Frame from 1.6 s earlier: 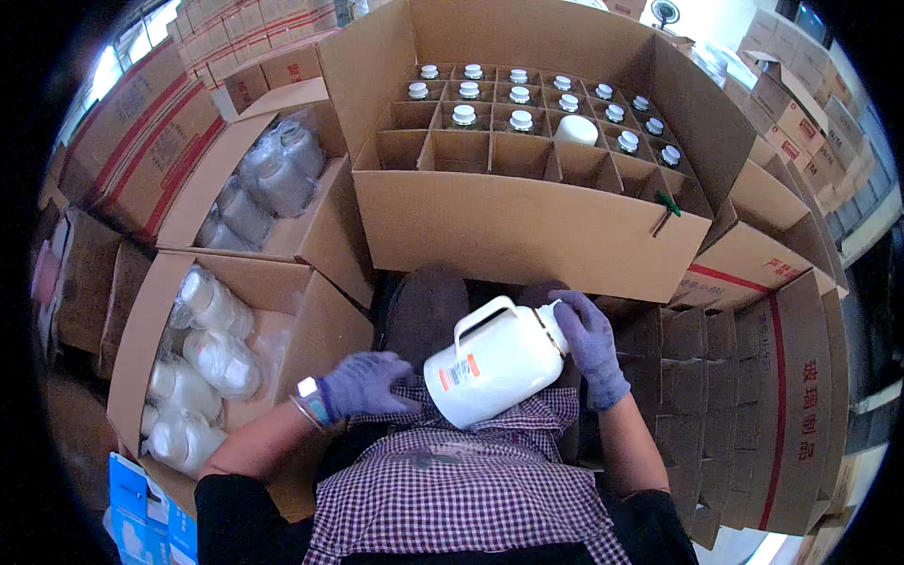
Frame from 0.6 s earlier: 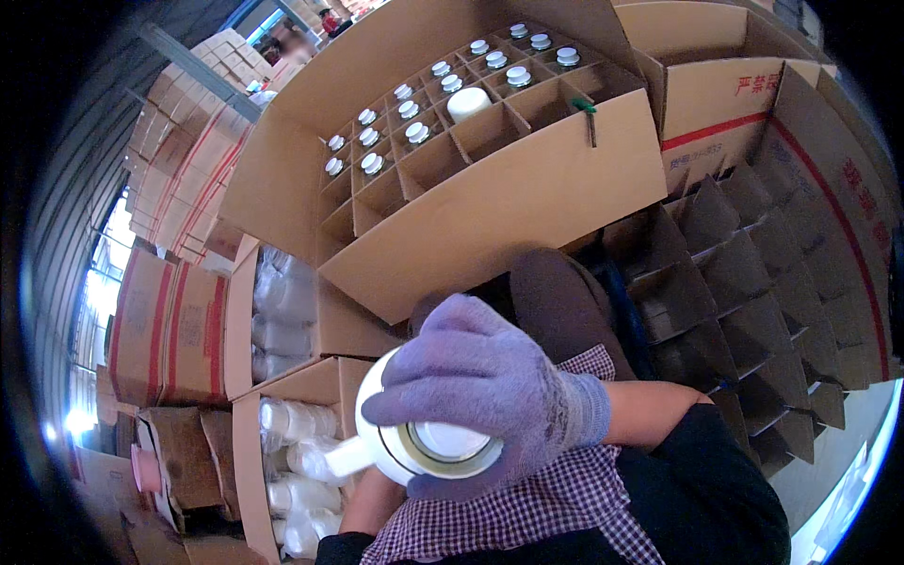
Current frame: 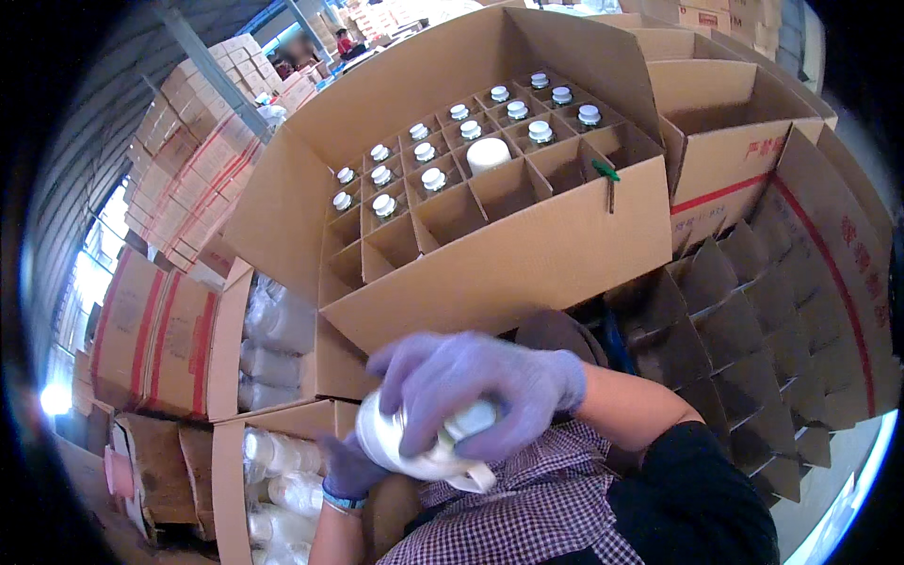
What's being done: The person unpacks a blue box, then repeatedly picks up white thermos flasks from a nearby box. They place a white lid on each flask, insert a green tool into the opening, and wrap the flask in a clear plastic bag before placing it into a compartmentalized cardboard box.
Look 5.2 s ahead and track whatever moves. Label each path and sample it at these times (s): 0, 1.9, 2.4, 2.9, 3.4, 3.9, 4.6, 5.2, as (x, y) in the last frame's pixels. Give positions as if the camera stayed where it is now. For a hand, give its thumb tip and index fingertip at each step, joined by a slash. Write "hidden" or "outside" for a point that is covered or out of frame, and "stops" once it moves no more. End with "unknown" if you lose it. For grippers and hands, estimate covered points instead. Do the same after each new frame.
white thermos flask with handle: (403, 431) (487, 398) (490, 384) (452, 385) (500, 427) (482, 407) (499, 387) (495, 401)
white cup lid: (487, 155) hidden hidden hidden hidden hidden (517, 448) hidden
white round flask base with black centre: hidden hidden (369, 197) (476, 315) (463, 338) (454, 325) (486, 327) (482, 345)
left hand: (326, 432)/(391, 396) (435, 270)/(426, 265) (366, 220)/(356, 200) (516, 379)/(477, 335) (512, 392)/(425, 326) (466, 373)/(459, 307) (480, 339)/(488, 319) (475, 366)/(481, 347)
right hand: (462, 463)/(420, 455) (508, 365)/(493, 344) (528, 337)/(517, 310) (502, 301)/(470, 263) (482, 317)/(477, 289) (470, 327)/(464, 291) (511, 323)/(494, 314) (505, 340)/(494, 342)

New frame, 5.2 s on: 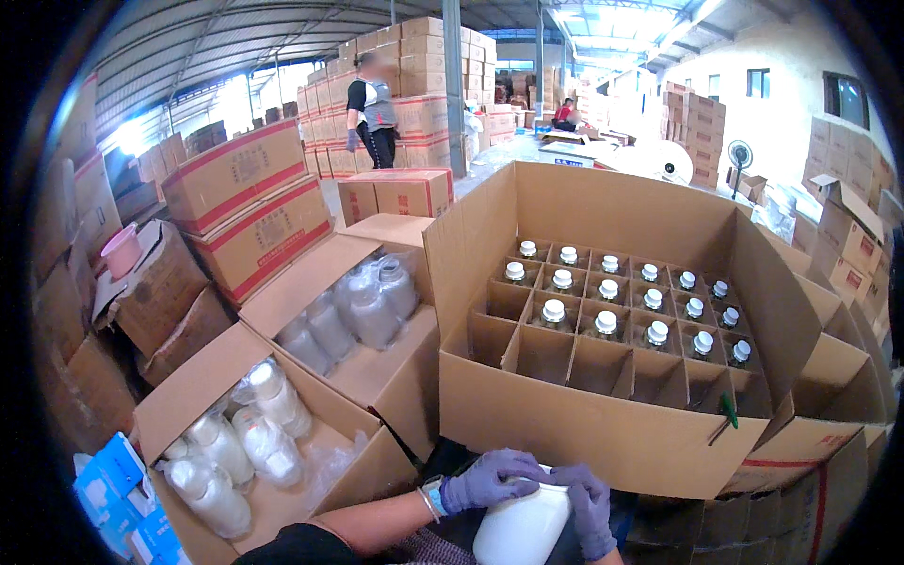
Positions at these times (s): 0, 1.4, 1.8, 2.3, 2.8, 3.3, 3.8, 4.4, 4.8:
white thermos flask with handle: (523, 525) outside outside outside outside (514, 529) (528, 516) stops
clear plastic bag: (270, 449) (270, 449) (270, 449) (270, 449) (270, 449) (270, 449) (269, 454) (464, 378) (565, 383)
left hand: (533, 491)/(546, 480) (503, 561)/(534, 514) (509, 563)/(544, 523) (490, 559)/(528, 533) outside/(519, 527) outside/(503, 514) (290, 477)/(287, 472) (392, 214)/(421, 192) (514, 393)/(522, 340)
right hand: (568, 487)/(556, 482) outside/(520, 518) outside/(523, 524) outside/(492, 552) outside/(488, 556) (549, 538)/(547, 485) (576, 509)/(582, 473) (431, 508)/(474, 418) (562, 402)/(546, 392)

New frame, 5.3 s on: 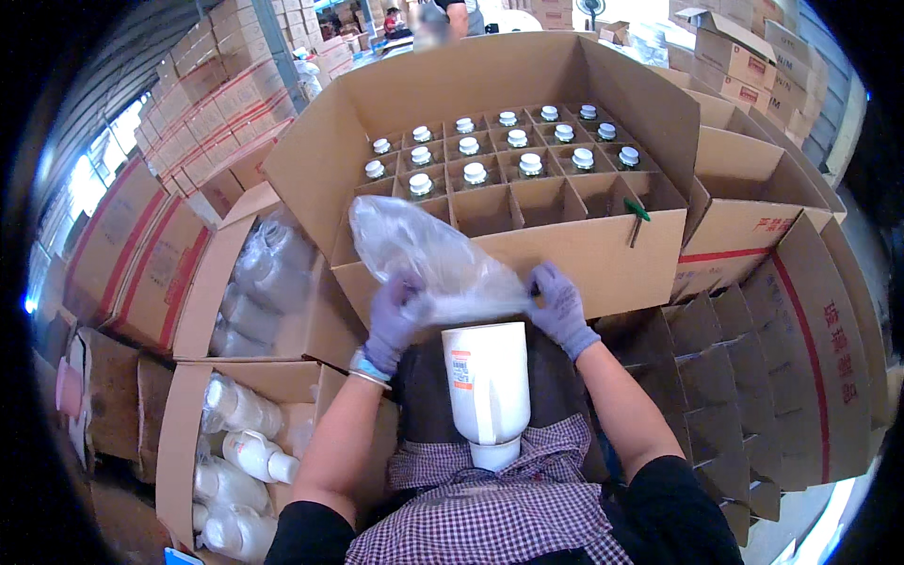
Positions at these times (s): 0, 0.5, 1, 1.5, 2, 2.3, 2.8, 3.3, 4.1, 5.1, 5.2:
white thermos flask with handle: (487, 384) (492, 392) (671, 364) (809, 425) (790, 402) hidden hidden hidden hidden hidden hidden
white thermos flask with handle: (257, 456) (257, 456) (257, 456) (257, 456) (257, 456) (257, 456) (257, 456) (254, 456) (468, 295) (464, 331) (421, 321)
white cup lid: (494, 453) (637, 484) (745, 487) (809, 478) (801, 417) hidden hidden hidden hidden hidden hidden
white cup lid: (284, 469) (284, 469) (284, 469) (284, 469) (284, 469) (284, 469) (284, 469) (292, 464) (505, 429) (565, 342) (557, 290)
white round flask base with black centre: hidden hidden hidden hidden hidden hidden hidden hidden (453, 170) (388, 323) hidden
clear plastic bag: (431, 266) (476, 387) (690, 365) (808, 419) (791, 395) hidden hidden hidden hidden hidden hidden
left hand: (426, 295)/(422, 286) (467, 489)/(465, 476) (646, 424)/(649, 413) (474, 360)/(482, 338) (442, 330)/(445, 309) (335, 362)/(332, 330) (223, 477)/(232, 496) (250, 438)/(242, 440) (532, 468)/(512, 405) (382, 328)/(399, 314) (335, 331)/(366, 312)
right hand: (526, 296)/(534, 287) (532, 464)/(527, 450) (566, 428)/(625, 382) (791, 480)/(806, 482) (787, 421)/(808, 425) (769, 380)/(781, 372) (680, 338)/(681, 335) (619, 341)/(621, 321) (488, 456)/(542, 372) (566, 377)/(589, 309) (557, 325)/(583, 252)

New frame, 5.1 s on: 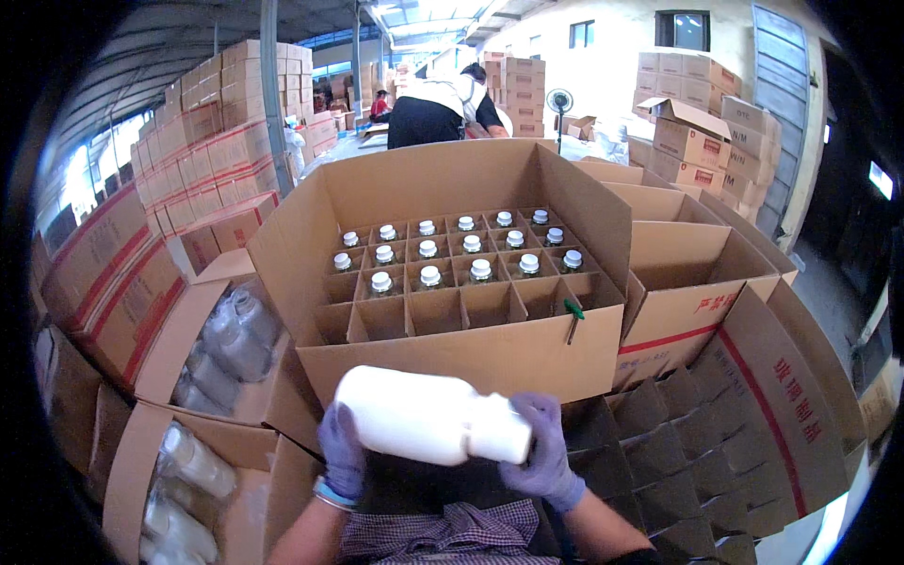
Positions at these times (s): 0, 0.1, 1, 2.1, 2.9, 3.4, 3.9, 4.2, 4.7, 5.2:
white thermos flask with handle: (410, 415) (374, 405) (368, 413) (591, 389) (526, 423) (459, 491) (422, 440) (380, 486) (396, 529) (388, 546)
white cup lid: (501, 428) (492, 382) (518, 268) stops
white round flask base with black centre: (343, 403) hidden hidden (437, 304) stops
silver glass liner with white cap: (380, 284) (380, 284) (380, 284) hidden (360, 446) (397, 469) (436, 489) (459, 499) (421, 524) (411, 550)
left hand: (337, 407)/(354, 397) (295, 405)/(324, 392) (283, 408)/(322, 393) (392, 276)/(383, 251) (379, 456)/(332, 334) (405, 551)/(395, 516) (406, 471)/(394, 416) (389, 494)/(376, 434) (428, 544)/(424, 488) (441, 548)/(439, 493)
right hand: (503, 458)/(523, 399) (493, 413)/(513, 349) (455, 465)/(436, 383) (624, 443)/(654, 417) (628, 399)/(612, 377) (491, 432)/(486, 427) (512, 431)/(519, 392) (428, 514)/(431, 452) outside/(411, 471) outside/(404, 518)

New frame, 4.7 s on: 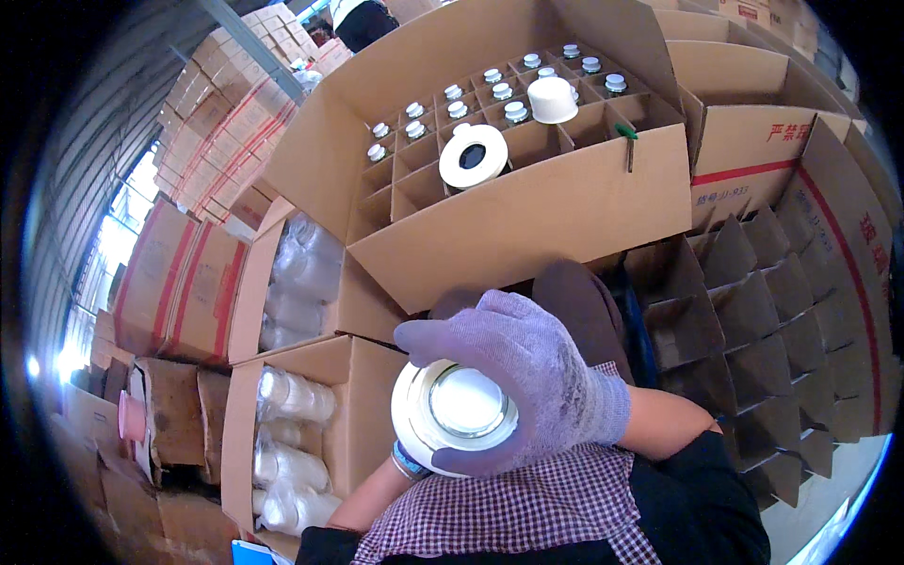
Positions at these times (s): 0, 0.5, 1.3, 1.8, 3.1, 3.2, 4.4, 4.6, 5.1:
white thermos flask with handle: (445, 410) (436, 431) (397, 320) (367, 310) (505, 328) (506, 330) (477, 329) (510, 337) (553, 359)
white cup lid: (552, 100) (552, 100) (554, 101) (427, 271) hidden hidden (480, 401) (512, 410) hidden
white round flask base with black centre: (473, 157) (473, 157) (473, 157) (473, 157) (493, 274) (494, 274) (468, 276) (494, 280) (574, 308)
silver glass liner with white cap: (466, 401) (458, 432) (399, 270) hidden hidden hidden hidden hidden hidden
left hand: (498, 423)/(490, 358) (510, 426)/(506, 362) (353, 350)/(382, 326) (348, 363)/(347, 338) (478, 284)/(494, 270) (480, 283)/(496, 271) (468, 312)/(464, 300) (484, 294)/(475, 276) (521, 361)/(506, 332)
right hand: (448, 454)/(414, 335) (443, 484)/(407, 395) (537, 104)/(533, 74) (444, 304)/(404, 251) (508, 281)/(503, 268) (510, 280)/(505, 267) (496, 296)/(480, 278) (505, 301)/(490, 285) (540, 325)/(529, 282)

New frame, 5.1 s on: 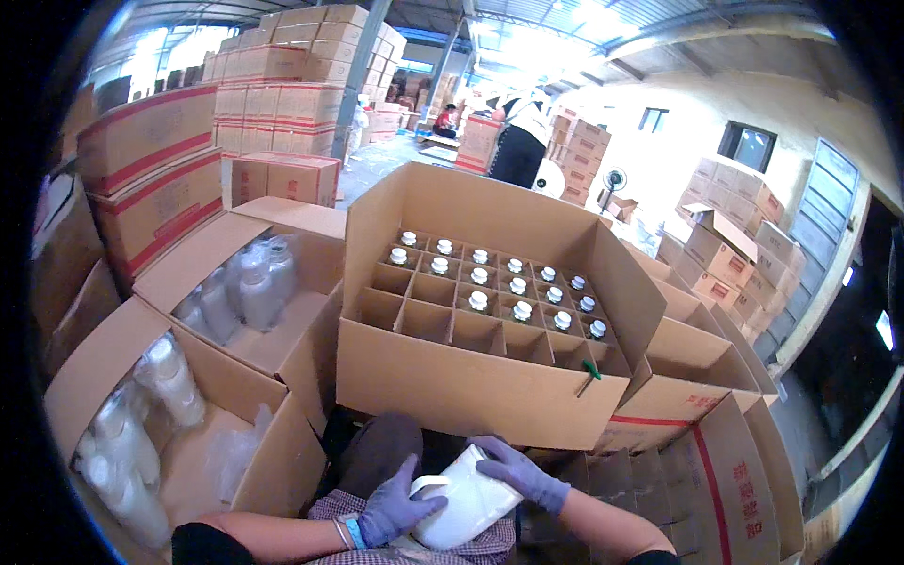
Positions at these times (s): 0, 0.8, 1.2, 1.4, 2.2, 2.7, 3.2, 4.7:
white thermos flask with handle: (466, 501) (429, 529) (424, 522) (418, 522) (444, 478) (428, 481) (436, 471) (478, 500)
white cup lid: hidden hidden (373, 535) (369, 542) (424, 533) (422, 523) hidden hidden
white round flask base with black centre: (497, 470) (461, 519) (450, 510) (445, 501) (467, 431) (453, 419) (462, 410) (510, 476)
green-handled pronged tool: (590, 371) (590, 371) (590, 371) (590, 371) (590, 371) (590, 371) (590, 371) (534, 494)
left hand: (440, 494)/(424, 466) (412, 531)/(424, 487) (405, 515)/(424, 483) (403, 517)/(410, 485) (440, 462)/(437, 417) (422, 468)/(418, 444) (410, 432)/(417, 441) (495, 546)/(497, 516)
right hand: (476, 473)/(471, 439) (470, 549)/(428, 487) (465, 551)/(427, 478) (456, 540)/(426, 467) (464, 464)/(476, 433) (433, 470)/(445, 446) (455, 456)/(456, 448) (519, 469)/(519, 492)

